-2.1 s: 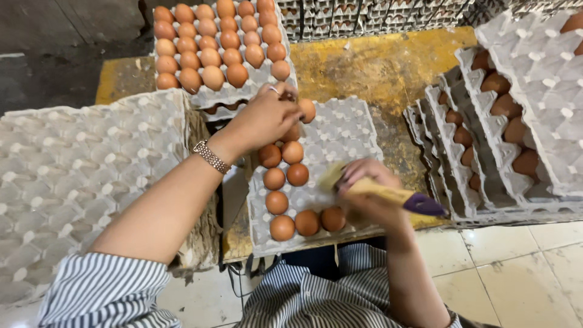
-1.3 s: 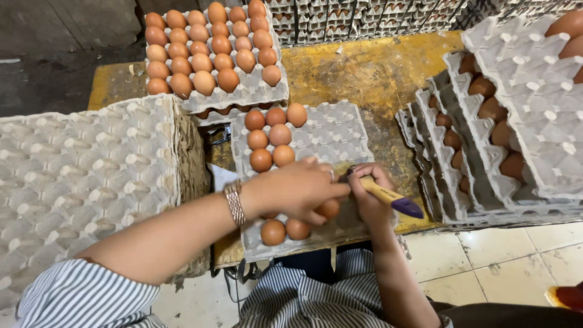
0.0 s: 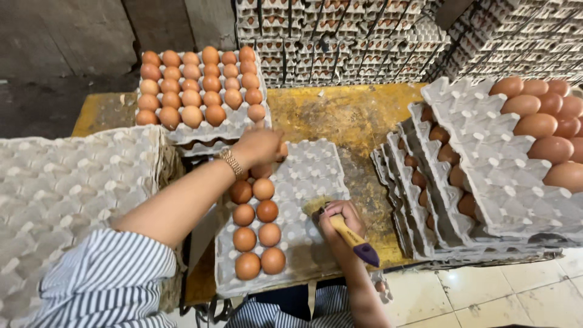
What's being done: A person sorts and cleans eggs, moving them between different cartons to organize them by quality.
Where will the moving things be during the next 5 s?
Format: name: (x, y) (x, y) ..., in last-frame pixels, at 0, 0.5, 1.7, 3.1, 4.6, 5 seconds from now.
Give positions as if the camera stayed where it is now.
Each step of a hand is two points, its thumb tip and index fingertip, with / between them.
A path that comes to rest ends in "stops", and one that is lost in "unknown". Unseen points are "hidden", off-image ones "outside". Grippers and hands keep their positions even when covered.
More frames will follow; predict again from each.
wooden brush with purple tip: (343, 230) (376, 226) (329, 266) (360, 203) outside (468, 202)
light brown egg: (280, 150) (290, 185) (283, 198) (304, 249) (301, 255) (301, 255)
light brown egg: (567, 177) (567, 177) (567, 177) hidden (569, 172) (425, 168)
left hand: (288, 155)/(285, 143) (286, 191)/(286, 177) (278, 188)/(280, 205) (305, 268)/(312, 238) (285, 187)/(290, 180) (293, 196)/(300, 157)
right hand: (325, 215)/(328, 222) (350, 210)/(356, 214) (301, 258)/(320, 254) (342, 194)/(353, 199) (567, 175)/outside (449, 182)/(460, 171)

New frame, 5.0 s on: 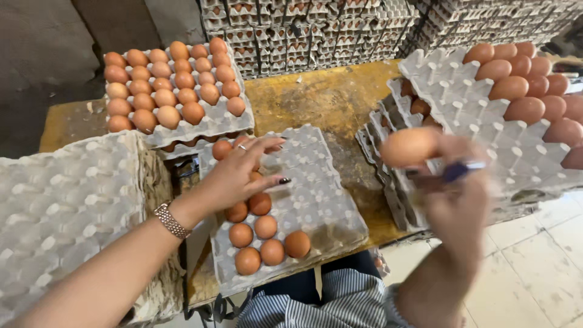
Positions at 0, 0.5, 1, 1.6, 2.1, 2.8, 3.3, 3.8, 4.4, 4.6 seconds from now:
wooden brush with purple tip: (453, 175) (330, 179) (367, 207) (361, 194) (362, 215) (334, 223) (326, 238) (361, 222) (332, 234) (335, 218)
light brown egg: (409, 147) (284, 175) (286, 179) (281, 175) (282, 179) (272, 168) (273, 177) (275, 177) (272, 197) (270, 197)
left hand: (283, 189)/(286, 149) (289, 202)/(291, 162) (289, 198)/(289, 165) (283, 186)/(285, 167) (285, 179)/(289, 181) (272, 161)/(281, 176) (276, 167)/(282, 186) (281, 193)/(277, 174) (272, 219)/(289, 191) (270, 219)/(285, 191)
right hand: (433, 157)/(443, 146) (311, 180)/(303, 168) (318, 208)/(344, 199) (324, 191)/(348, 192) (322, 204)/(350, 210) (306, 214)/(317, 213) (313, 217)/(319, 212) (330, 209)/(351, 210) (306, 216)/(315, 222) (318, 209)/(326, 211)

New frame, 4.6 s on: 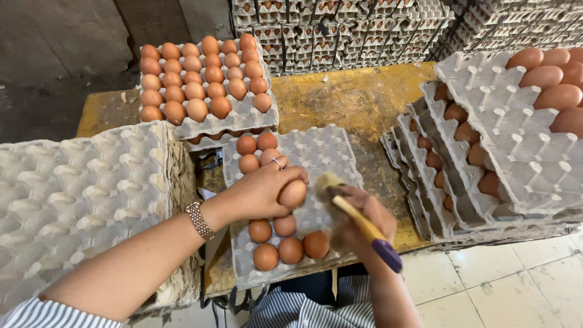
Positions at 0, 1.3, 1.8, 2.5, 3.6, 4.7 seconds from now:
wooden brush with purple tip: (357, 219) outside outside (349, 200) (359, 212) (418, 222)
light brown egg: (291, 193) (307, 221) stops
brown egg: outside outside outside (323, 195) (305, 164) (296, 187)
left hand: (290, 215)/(307, 187) (313, 227)/(312, 230) (309, 208)/(312, 184) (320, 221)/(330, 173) (302, 177)/(311, 158) (287, 192)/(309, 186)
right hand: (340, 209)/(348, 212) outside outside (323, 212)/(330, 185) (329, 201)/(338, 190) (380, 205)/(398, 209)

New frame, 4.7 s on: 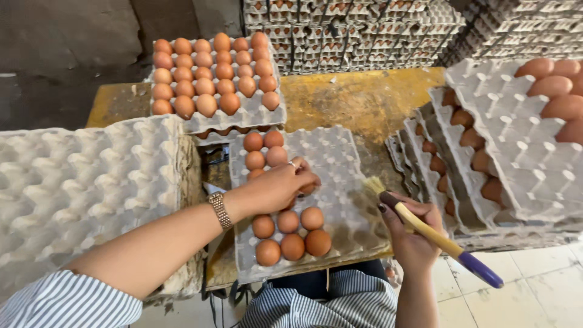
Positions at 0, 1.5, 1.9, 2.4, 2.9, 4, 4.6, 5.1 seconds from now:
wooden brush with purple tip: (424, 230) (564, 111) (354, 167) (365, 180) (374, 196) (363, 186) (352, 212) (386, 197)
brown egg: (573, 132) (518, 91) (322, 161) (301, 161) (298, 160) (297, 162) (303, 159) (302, 175)
left hand: (296, 194)/(317, 189) (306, 161)/(308, 134) (318, 186)/(326, 152) (304, 187)/(304, 152) (294, 181)/(309, 152) (303, 184)/(304, 152) (301, 163)/(301, 156) (299, 169)/(302, 178)
right hand: (387, 211)/(405, 216) (540, 101)/(521, 111) (330, 163)/(319, 155) (336, 187)/(345, 174) (333, 184)/(347, 186) (335, 175)/(350, 176) (320, 194)/(339, 197) (347, 189)/(364, 192)

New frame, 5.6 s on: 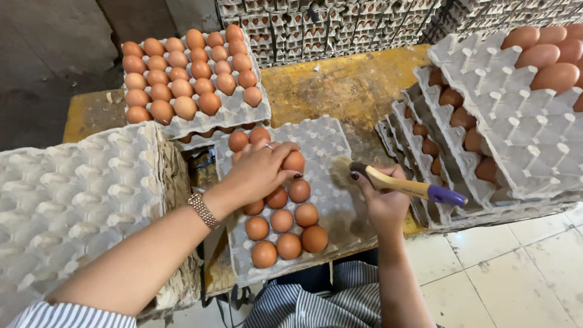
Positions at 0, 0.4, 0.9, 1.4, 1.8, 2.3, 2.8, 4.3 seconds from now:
wooden brush with purple tip: (396, 184) (393, 190) (407, 209) outside (545, 66) (499, 80) (325, 177) (348, 215)
brown egg: (556, 77) (556, 77) (556, 77) (556, 77) (540, 70) (511, 56) (301, 170) (288, 172)
left hand: (297, 181)/(297, 154) (290, 178)/(292, 164) (300, 216)/(305, 192) (296, 193)/(295, 194) (294, 187)/(286, 185) (299, 185)/(304, 152) (303, 197)/(311, 157) (290, 192)/(298, 167)
right hand: (354, 181)/(375, 182) (355, 185)/(375, 185) (380, 192)/(399, 192) outside (549, 97)/outside (505, 102)/(496, 56) (316, 189)/(317, 156) (310, 206)/(329, 204)

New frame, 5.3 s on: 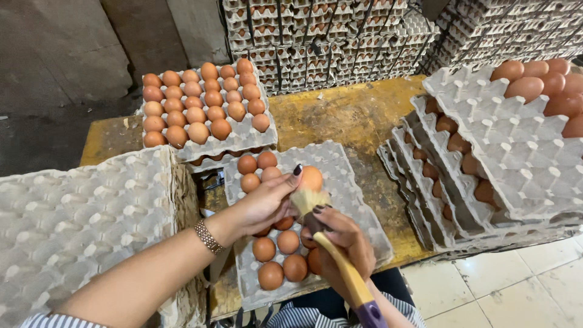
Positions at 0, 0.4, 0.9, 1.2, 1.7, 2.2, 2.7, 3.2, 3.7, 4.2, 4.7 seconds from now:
wooden brush with purple tip: (337, 258) (344, 255) (350, 248) (349, 257) (350, 215) (346, 220) (371, 215) outside outside (337, 204) (385, 208)
brown egg: (309, 179) (308, 184) (303, 185) (299, 178) (277, 162) (296, 175) (297, 174) (298, 174) (298, 174) (298, 174) hidden
dark brown egg: outside outside outside outside outside outside outside outside outside (316, 205) (310, 188)
left hand: (299, 182)/(309, 191) (300, 179)/(318, 197) (296, 177)/(309, 191) (294, 173)/(306, 188) (290, 178)/(286, 152) (300, 191)/(308, 170) (302, 185)/(309, 178) (300, 189)/(307, 178) (300, 211)/(314, 185) (319, 226)/(331, 191) (311, 215)/(319, 170)
right hand: (317, 244)/(328, 244) (330, 235)/(341, 235) (333, 224)/(344, 225) (321, 228)/(331, 233) (340, 209)/(350, 207) (339, 213)/(347, 212) (353, 208)/(363, 207) outside outside (315, 214)/(325, 197) (353, 219)/(365, 205)

